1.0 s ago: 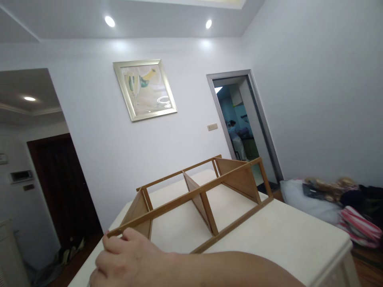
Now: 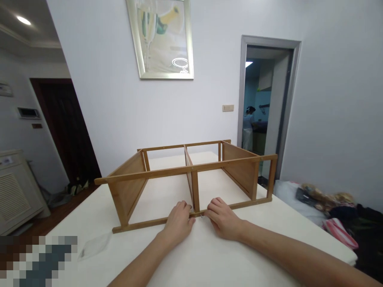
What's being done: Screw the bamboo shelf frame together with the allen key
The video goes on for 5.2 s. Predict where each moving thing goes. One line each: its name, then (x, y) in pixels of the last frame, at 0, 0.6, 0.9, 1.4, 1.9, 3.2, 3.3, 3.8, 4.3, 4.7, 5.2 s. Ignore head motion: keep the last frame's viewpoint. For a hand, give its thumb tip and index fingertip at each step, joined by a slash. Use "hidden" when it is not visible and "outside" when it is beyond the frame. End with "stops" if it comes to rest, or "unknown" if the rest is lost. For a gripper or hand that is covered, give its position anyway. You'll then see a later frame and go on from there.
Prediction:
small silver allen key: (203, 212) (199, 216) (198, 216) (199, 214) (195, 220) stops
left hand: (191, 216)/(192, 211) (189, 217)/(194, 219) (190, 218)/(194, 219) (190, 221)/(194, 217) stops
right hand: (211, 216)/(205, 217) (208, 213)/(200, 216) (208, 216)/(199, 217) (210, 215)/(199, 213) (204, 217)/(198, 220) (202, 216)/(195, 218) (201, 215)/(194, 217) (202, 215)/(197, 218) (202, 214)/(197, 218) (201, 215)/(197, 218) (204, 214)/(199, 219)

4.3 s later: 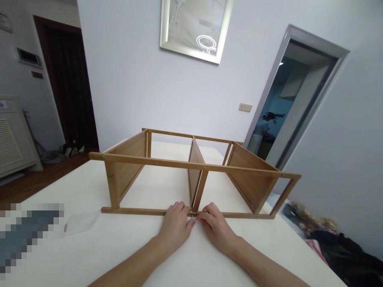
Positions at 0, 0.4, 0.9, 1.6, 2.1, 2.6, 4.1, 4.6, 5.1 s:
small silver allen key: (195, 219) (195, 220) (194, 219) (195, 220) (194, 220) (194, 220) (195, 219) (192, 219) (198, 211)
left hand: (192, 218)/(191, 214) (191, 218)/(191, 214) (191, 218)/(192, 214) (191, 218)/(191, 214) (190, 218)/(191, 214) (191, 217)/(191, 214) (192, 217)/(191, 215) (181, 214)/(186, 218) (176, 219)/(181, 220)

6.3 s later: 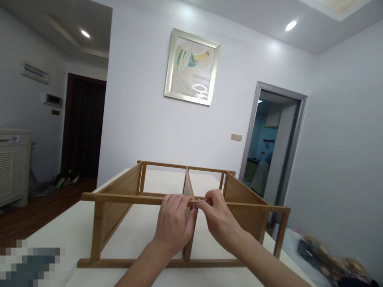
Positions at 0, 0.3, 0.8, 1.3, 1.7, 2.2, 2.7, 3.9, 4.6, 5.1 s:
bamboo shelf frame: (189, 206) (188, 206) (188, 206) (190, 206) (191, 207) (193, 206) (189, 202) (170, 195) (166, 196) (166, 200)
small silver allen key: (195, 206) (196, 206) (197, 206) (198, 207) (196, 208) (195, 206) (213, 243) (231, 274) (225, 273) (223, 275)
left hand: (192, 207)/(195, 200) (193, 205)/(194, 201) (192, 205)/(194, 200) (193, 205)/(194, 201) (191, 207)/(193, 202) (193, 205)/(192, 200) (187, 201)/(183, 195) (197, 251)/(201, 252) (223, 279)/(219, 269) (221, 278)/(218, 269)
right hand: (207, 205)/(198, 209) (205, 201)/(198, 206) (203, 206)/(199, 203) (205, 210)/(200, 209) (207, 205)/(199, 209) (202, 202)/(199, 207) (223, 240)/(218, 247) (243, 282)/(233, 280) (239, 277)/(232, 279) (234, 279)/(228, 283)

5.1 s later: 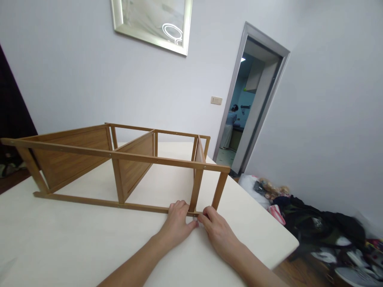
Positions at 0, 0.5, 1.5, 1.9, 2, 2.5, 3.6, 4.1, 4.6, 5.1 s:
small silver allen key: (196, 219) (196, 218) (197, 218) (198, 218) (198, 218) (198, 219) (198, 220) (198, 218) (215, 190) (209, 173)
left hand: (195, 221)/(193, 215) (194, 219)/(192, 215) (193, 218)/(191, 215) (192, 218)/(191, 215) (192, 218)/(191, 215) (191, 217)/(190, 216) (191, 217)/(190, 216) (194, 214)/(191, 215) (199, 204)/(195, 213) (205, 174)/(206, 164)
right hand: (206, 220)/(200, 224) (205, 221)/(198, 223) (204, 217)/(200, 218) (207, 220)/(199, 220) (208, 221)/(199, 219) (206, 220)/(201, 222) (206, 221)/(204, 227) (206, 220)/(201, 227) (227, 195)/(220, 193) (222, 172)/(211, 173)

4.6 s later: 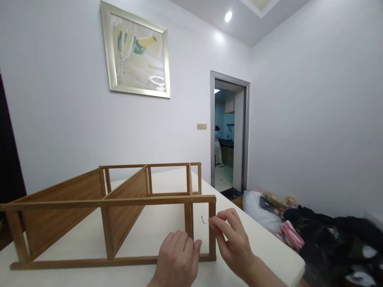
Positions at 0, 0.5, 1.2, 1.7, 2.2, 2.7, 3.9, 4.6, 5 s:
bamboo shelf frame: (126, 209) (125, 209) (122, 211) (122, 210) (121, 210) (120, 211) (136, 204) (138, 204) (140, 204)
small silver allen key: (205, 221) (195, 204) (191, 201) (191, 200) (191, 201) (190, 201) (189, 203) (192, 204) (192, 204)
left hand: (195, 240)/(192, 251) (194, 205)/(193, 195) (191, 202)/(193, 196) (191, 203)/(193, 196) (191, 204)/(194, 197) (190, 204)/(194, 197) (184, 202)/(178, 221) (190, 208)/(188, 223) (191, 207)/(188, 222)
right hand: (216, 224)/(209, 223) (206, 201)/(198, 204) (205, 198)/(194, 202) (205, 196)/(192, 201) (206, 196)/(191, 202) (203, 197)/(192, 203) (208, 211)/(211, 198) stops

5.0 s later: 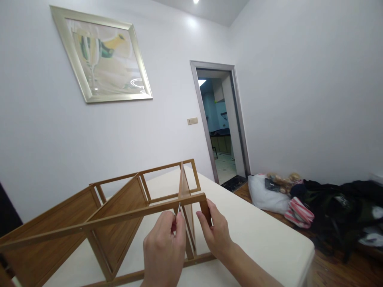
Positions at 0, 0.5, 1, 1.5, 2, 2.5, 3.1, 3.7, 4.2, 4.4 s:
left hand: (177, 214)/(176, 232) (177, 215)/(177, 233) (170, 223)/(176, 220) (180, 219)/(182, 212) (185, 215)/(183, 220) (183, 218)/(187, 219) (183, 217)/(187, 231) (178, 222)/(180, 234) stops
right hand: (201, 212)/(201, 199) (201, 214)/(200, 203) (201, 214)/(200, 204) (203, 212)/(206, 194) (188, 216)/(182, 217) (185, 213)/(186, 200) (186, 216)/(187, 204) (189, 214)/(188, 203) stops

